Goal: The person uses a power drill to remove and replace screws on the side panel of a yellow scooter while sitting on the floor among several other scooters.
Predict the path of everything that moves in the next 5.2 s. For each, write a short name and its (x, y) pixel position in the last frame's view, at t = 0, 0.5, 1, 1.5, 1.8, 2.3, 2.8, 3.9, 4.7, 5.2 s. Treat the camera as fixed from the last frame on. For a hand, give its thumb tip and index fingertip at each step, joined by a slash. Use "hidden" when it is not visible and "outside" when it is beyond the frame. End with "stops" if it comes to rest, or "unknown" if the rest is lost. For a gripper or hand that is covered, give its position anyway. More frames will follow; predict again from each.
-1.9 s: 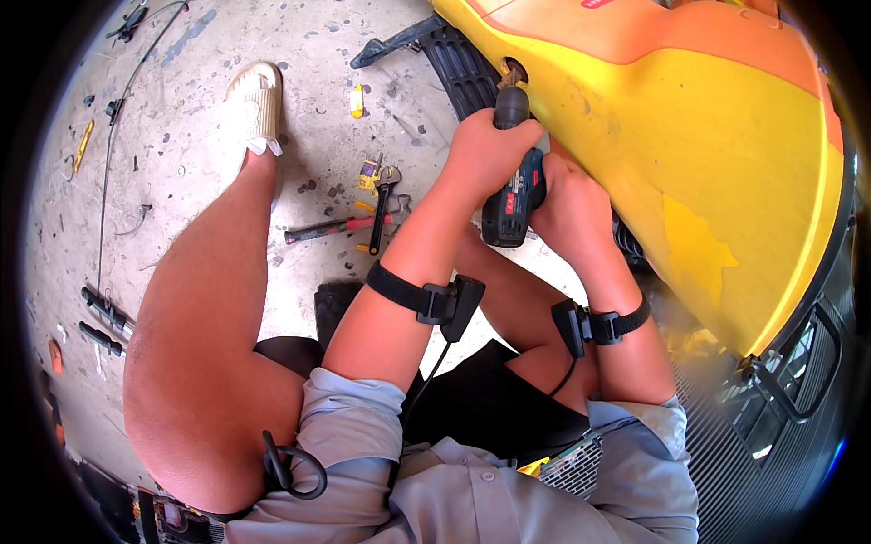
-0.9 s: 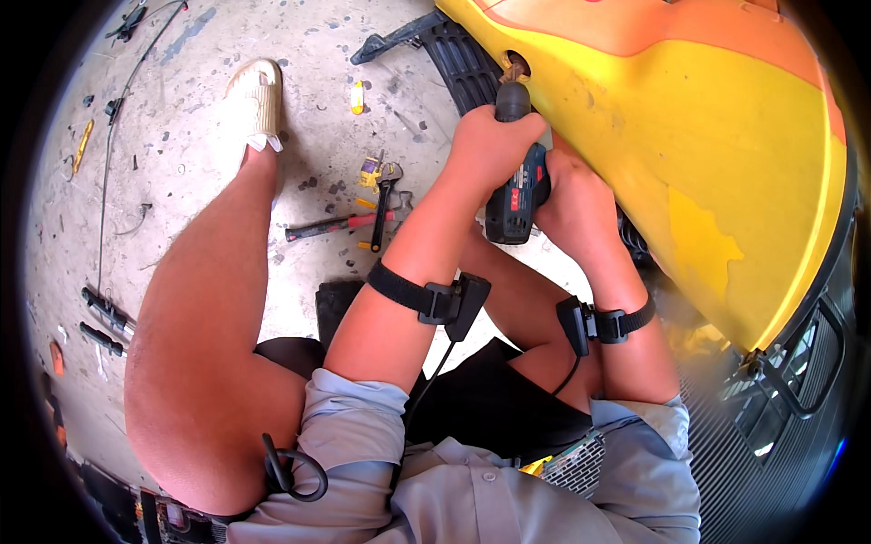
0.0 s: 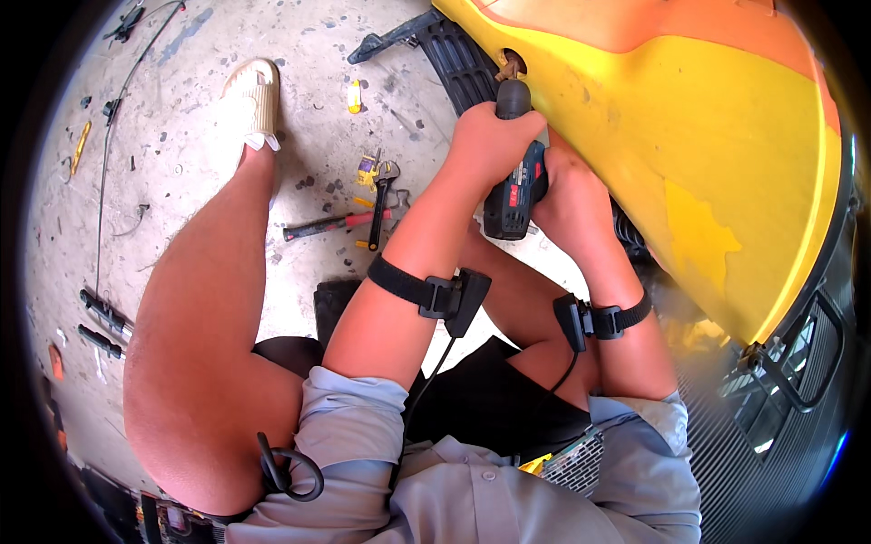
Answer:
blue and black cordless drill: (514, 186) (511, 187) (515, 191) (513, 187) (512, 187) (510, 189) (510, 186) (767, 240) (525, 240) (490, 236)
left hand: (533, 123)/(523, 132) (529, 127)/(519, 135) (538, 125)/(525, 133) (535, 122)/(523, 131) (534, 121)/(523, 130) (532, 123)/(520, 130) (529, 122)/(518, 129) outside/(714, 54) (622, 131)/(475, 222) (466, 257)/(495, 201)
right hand: (540, 190)/(546, 177) (538, 195)/(543, 182) (544, 198)/(550, 182) (543, 194)/(547, 180) (543, 193)/(546, 180) (539, 197)/(543, 179) (540, 193)/(544, 178) (674, 344)/(728, 235) (522, 205)/(508, 206) (487, 202)/(467, 199)

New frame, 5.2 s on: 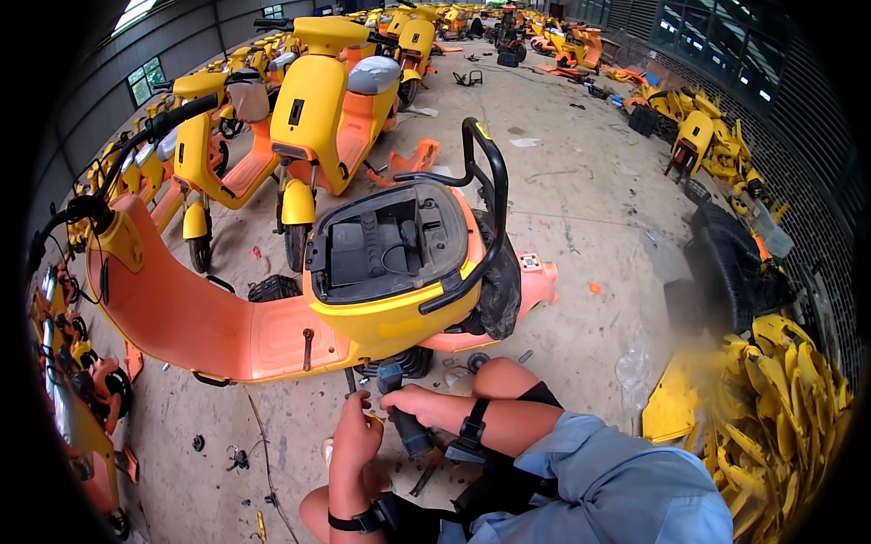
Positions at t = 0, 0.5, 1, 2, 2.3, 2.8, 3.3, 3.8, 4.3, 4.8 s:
blue and black cordless drill: (401, 408) (408, 411) (415, 418) (422, 419) (421, 419) (422, 418) (422, 419) (418, 419) (405, 414) (385, 410)
left hand: (376, 420)/(366, 403) (390, 424)/(383, 412) (404, 419)/(393, 408) (405, 412)/(397, 403) (404, 412)/(396, 403) (405, 411)/(397, 402) (407, 414)/(397, 410) (399, 420)/(392, 414) (383, 411)/(382, 409) (370, 407)/(365, 404)
right hand: (379, 404)/(381, 408) (384, 405)/(387, 411) (392, 402)/(389, 410) (398, 403)/(398, 412) (397, 404)/(398, 413) (399, 404)/(400, 414) (398, 404)/(394, 411) (394, 409)/(393, 415) (384, 405)/(384, 411) (367, 400)/(366, 409)

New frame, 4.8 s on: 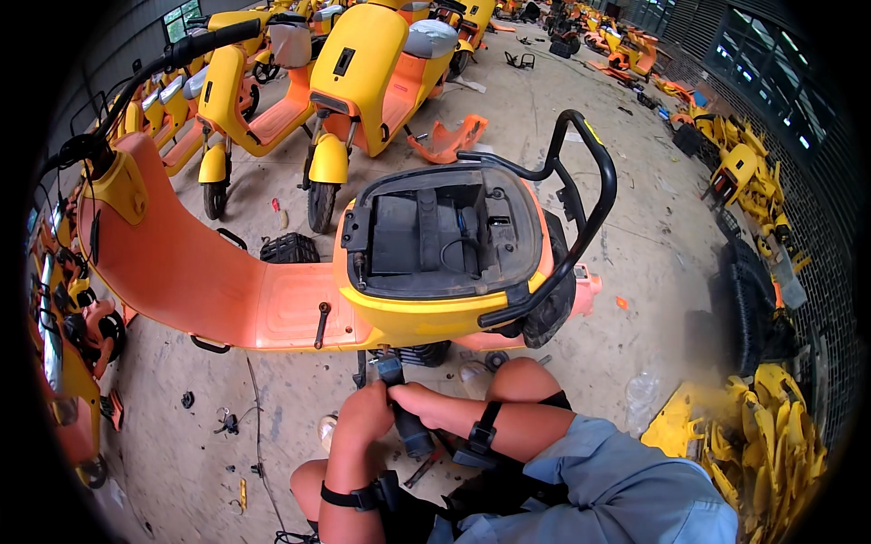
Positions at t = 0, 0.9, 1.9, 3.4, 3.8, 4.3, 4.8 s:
blue and black cordless drill: (403, 408) (438, 427) (440, 428) (403, 387) (410, 413) (406, 418) (402, 419)
left hand: (387, 404)/(381, 399) (420, 434)/(416, 423) (422, 430)/(418, 425) (414, 418)/(402, 392) (369, 410)/(386, 398) (422, 413)/(416, 405) (413, 407)/(412, 412)
right hand: (383, 395)/(380, 403) (415, 419)/(417, 422) (421, 418)/(420, 425) (398, 415)/(401, 376) (407, 438)/(407, 382) (424, 415)/(416, 382) (420, 430)/(422, 417)

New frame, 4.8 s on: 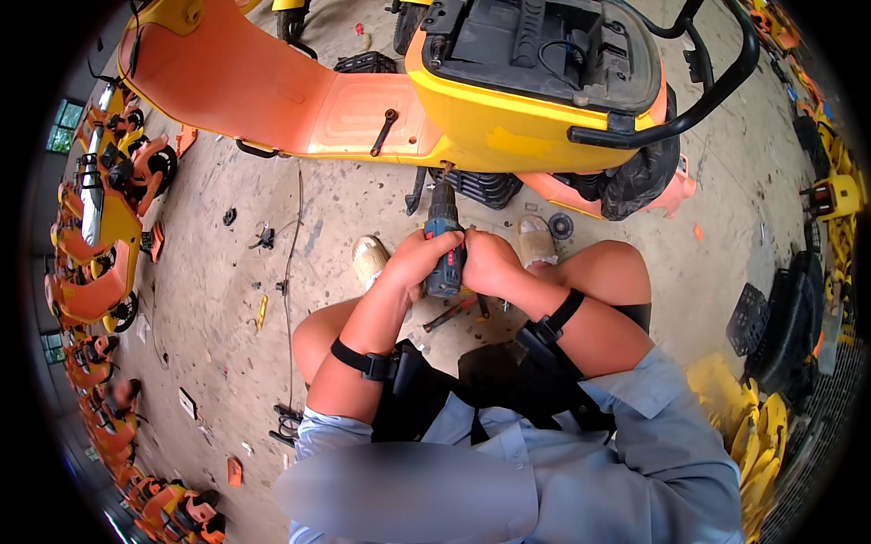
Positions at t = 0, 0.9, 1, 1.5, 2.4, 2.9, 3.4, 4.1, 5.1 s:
blue and black cordless drill: (444, 245) (440, 225) (442, 226) (445, 227) (451, 215) stops
left hand: (460, 232)/(458, 239) (452, 204)/(455, 220) (455, 207)/(456, 223) (455, 206)/(457, 222) (460, 202)/(454, 210) stops
right hand: (460, 263)/(467, 250) (462, 246)/(468, 232) (466, 246)/(471, 231) (472, 244)/(474, 230) (477, 225)/(478, 213) stops

